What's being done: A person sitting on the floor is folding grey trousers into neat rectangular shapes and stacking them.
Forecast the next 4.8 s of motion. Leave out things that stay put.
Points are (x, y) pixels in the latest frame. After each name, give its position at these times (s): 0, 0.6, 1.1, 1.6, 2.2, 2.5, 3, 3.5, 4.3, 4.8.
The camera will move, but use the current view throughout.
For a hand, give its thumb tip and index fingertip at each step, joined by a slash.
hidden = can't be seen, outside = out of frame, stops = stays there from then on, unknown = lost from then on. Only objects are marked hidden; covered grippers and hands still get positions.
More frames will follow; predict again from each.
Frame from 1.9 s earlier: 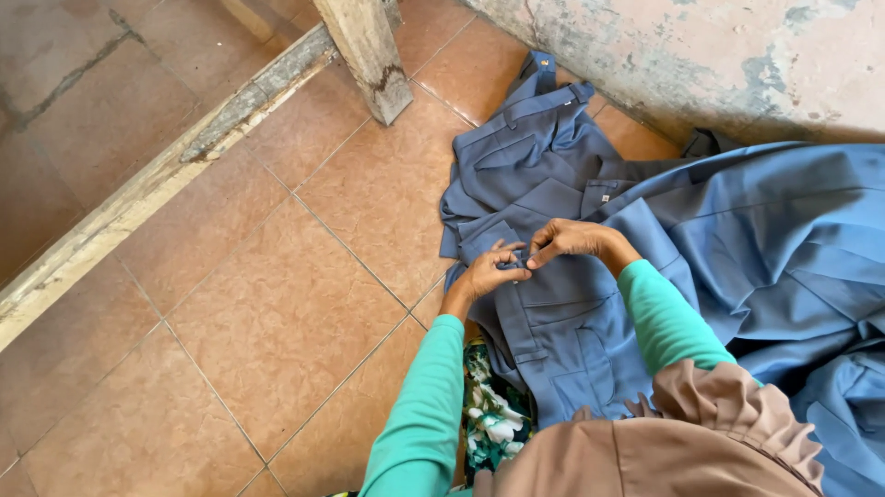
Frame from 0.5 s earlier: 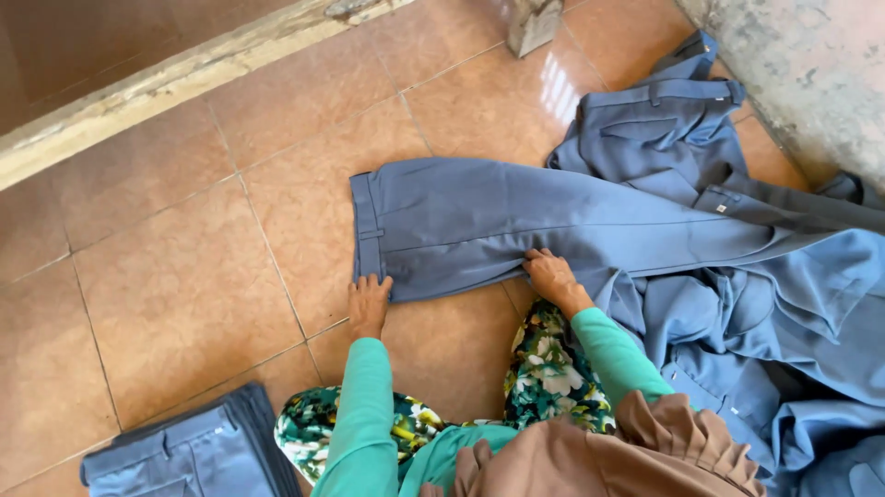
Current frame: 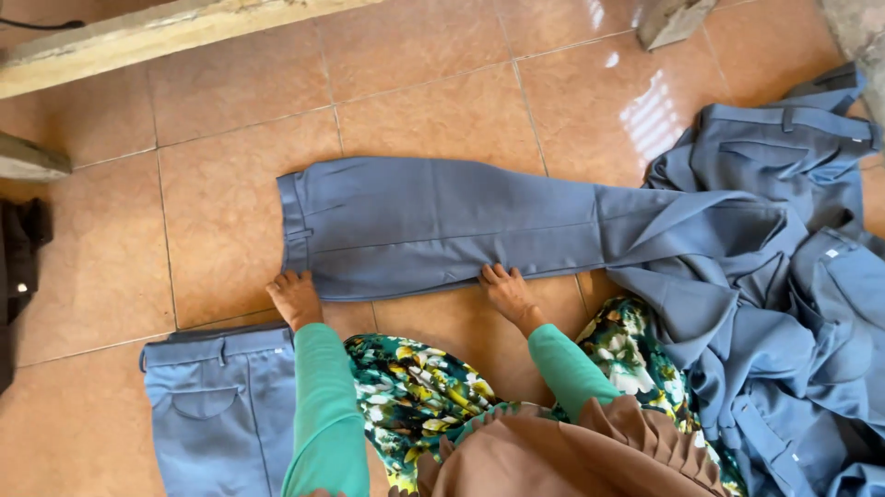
grey-blue trousers: (505, 228) (454, 239) (396, 261) (391, 240) (403, 241) (403, 247) (407, 240) (407, 239) (409, 247) (427, 254)
left hand: (300, 277)/(304, 282) (409, 251)/(415, 269) (291, 280)/(316, 284) (338, 236)/(344, 250) (295, 253)/(303, 272) (334, 287)/(317, 296) (415, 297)/(419, 290) (408, 293)/(409, 289) (409, 306)/(413, 289) (451, 317)/(457, 291)
right hand: (489, 282)/(481, 280) (453, 277)/(453, 280) (502, 283)/(495, 279) (566, 249)/(561, 249) (569, 295)/(559, 290) (586, 278)/(587, 263) (566, 264)/(576, 269) (566, 277)/(582, 280) (569, 289)/(583, 275) (590, 268)/(610, 246)

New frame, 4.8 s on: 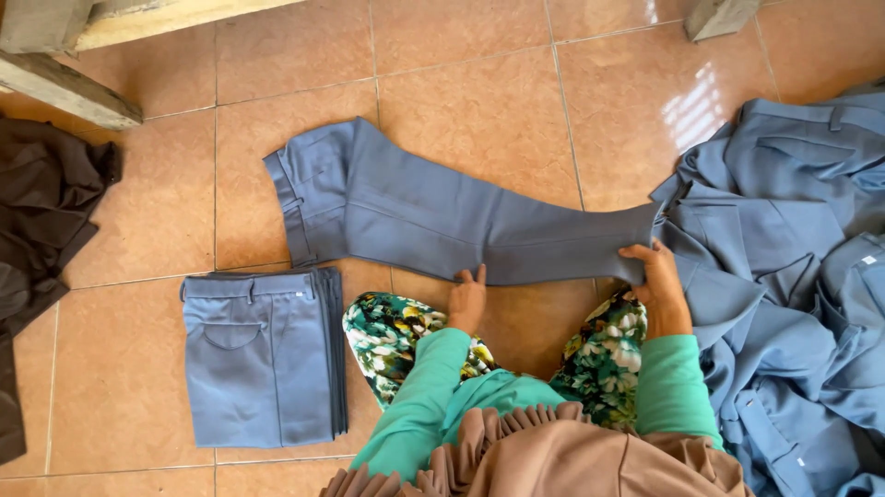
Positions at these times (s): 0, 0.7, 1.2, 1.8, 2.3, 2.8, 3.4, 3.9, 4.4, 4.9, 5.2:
grey-blue trousers: (456, 221) (447, 225) (448, 222) (517, 228) (499, 243) (497, 241) (442, 252) (503, 238) (499, 256) (447, 234) (245, 276)
left hand: (472, 286)/(481, 263) (440, 243)/(458, 245) (453, 265)/(452, 251) (534, 254)/(541, 249) (446, 267)/(438, 273) (455, 282)/(427, 279) (435, 256)/(426, 248) (495, 301)/(498, 332) (501, 298)/(483, 295) (376, 290)/(373, 270) (247, 375)/(224, 360)
right hand: (616, 248)/(638, 230) (489, 249)/(495, 229) (578, 264)/(609, 248) (546, 215)/(557, 177) (527, 275)/(532, 254) (534, 305)/(544, 268) (511, 312)/(501, 293) (530, 290)/(523, 295) (566, 252)/(568, 256) (496, 182)/(494, 177) (303, 214)/(314, 194)

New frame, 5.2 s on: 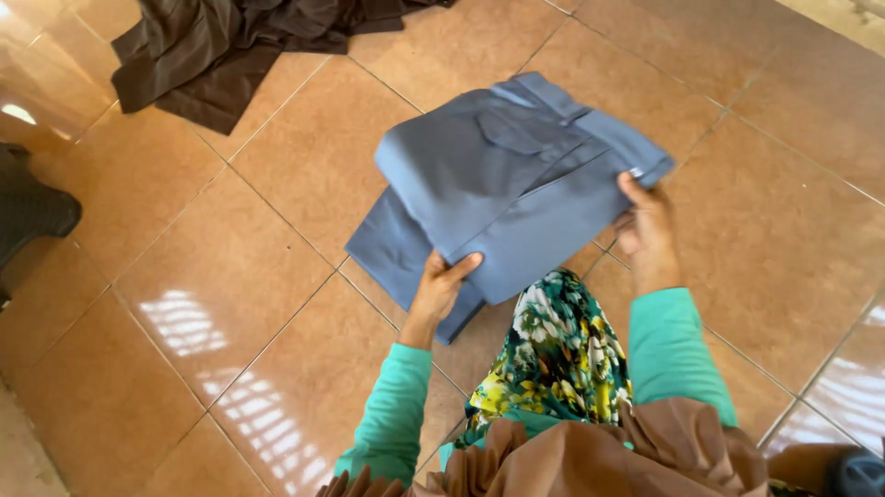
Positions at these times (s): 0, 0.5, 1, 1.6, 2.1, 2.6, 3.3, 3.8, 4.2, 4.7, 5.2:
grey-blue trousers: (512, 182) (436, 239) (482, 261) stops
left hand: (479, 262)/(469, 235) (419, 306)/(401, 297) (406, 263)/(380, 247) (517, 248)/(507, 220) (653, 271)/(660, 244) (828, 428)/(857, 408) outside outside outside outside outside
right hand: (624, 178)/(636, 168) (509, 239)/(530, 226) (526, 222)/(540, 195) (527, 249)/(536, 217) (654, 281)/(686, 259) (839, 442)/outside outside outside outside outside outside

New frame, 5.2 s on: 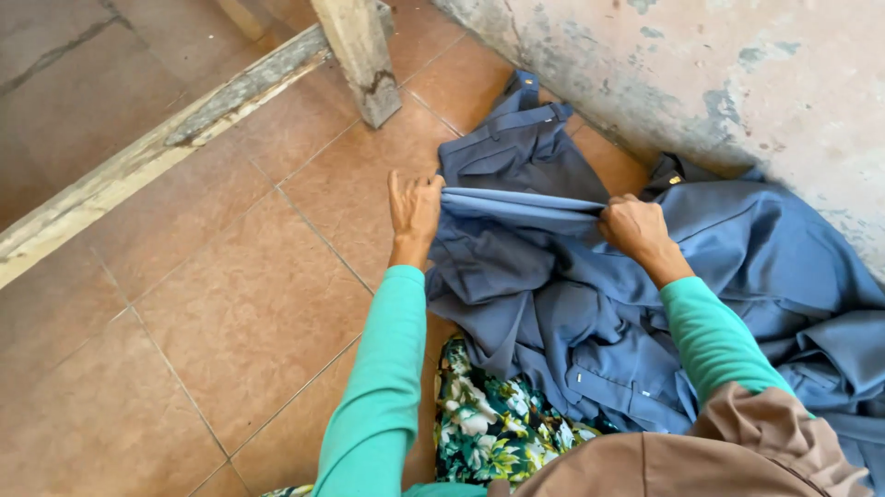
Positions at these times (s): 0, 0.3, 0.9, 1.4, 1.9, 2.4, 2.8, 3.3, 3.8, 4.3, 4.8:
grey-blue trousers: (691, 242) (555, 270) (411, 296) (305, 353) (287, 366) (238, 408) (192, 449) (211, 435) (142, 410) (242, 419) (256, 415)
left hand: (434, 188)/(437, 187) (291, 254)/(295, 256) (259, 401)/(263, 406) outside (257, 407)/(308, 402) (138, 487)/(169, 472) outside (233, 443)/(272, 441) (69, 425)/(111, 413) outside (287, 455)/(275, 456)
right hand: (601, 221)/(612, 224) (473, 238)/(484, 238) (400, 346)/(403, 347) (342, 372)/(346, 373) (319, 398)/(321, 399) (342, 399)/(345, 401) (304, 421)/(310, 425) (315, 423)/(323, 426) (323, 318)/(319, 322) (385, 399)/(379, 403) (396, 377)/(408, 356)

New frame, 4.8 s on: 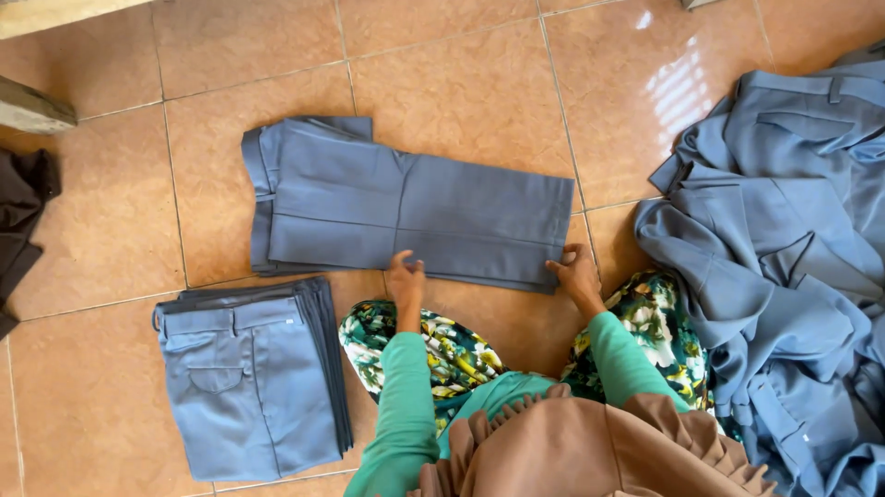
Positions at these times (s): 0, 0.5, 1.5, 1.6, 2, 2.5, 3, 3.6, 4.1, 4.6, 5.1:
grey-blue trousers: (408, 211) (415, 209) (408, 209) (420, 210) (486, 222) (440, 207) (420, 208) (515, 221) (509, 231) (498, 230) (452, 247)
left hand: (419, 261)/(407, 255) (435, 262)/(439, 274) (420, 257)/(411, 244) (428, 250)/(424, 237) (550, 260)/(551, 246) (428, 219)/(450, 215) (416, 257)/(408, 234) (554, 271)/(550, 256) (445, 253)/(439, 251) (438, 277)/(407, 271) (407, 289)/(412, 286)
right hand: (550, 261)/(568, 250) (556, 253)/(569, 242) (543, 248)/(563, 230) (569, 242)/(579, 225) (687, 244)/(720, 188) (508, 225)/(534, 172) (560, 262)/(583, 241) (597, 220)/(619, 163) (525, 264)/(528, 240) (529, 311)/(540, 264) (531, 303)/(510, 269)

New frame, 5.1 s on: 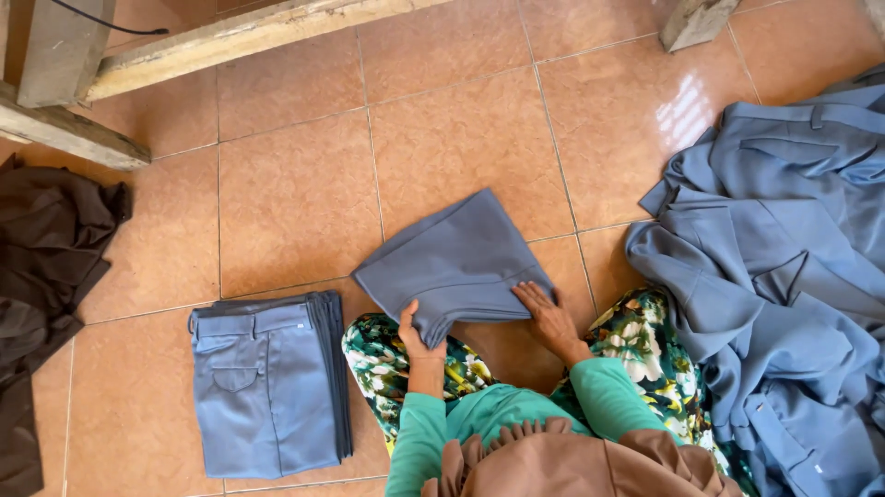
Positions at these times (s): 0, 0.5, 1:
grey-blue trousers: (456, 265) (479, 247) (479, 251)
left hand: (413, 301)/(419, 299) (494, 271)/(503, 288) (492, 311)/(477, 312)
right hand: (536, 319)/(514, 286) (516, 296)/(531, 299) (521, 289)/(535, 291)

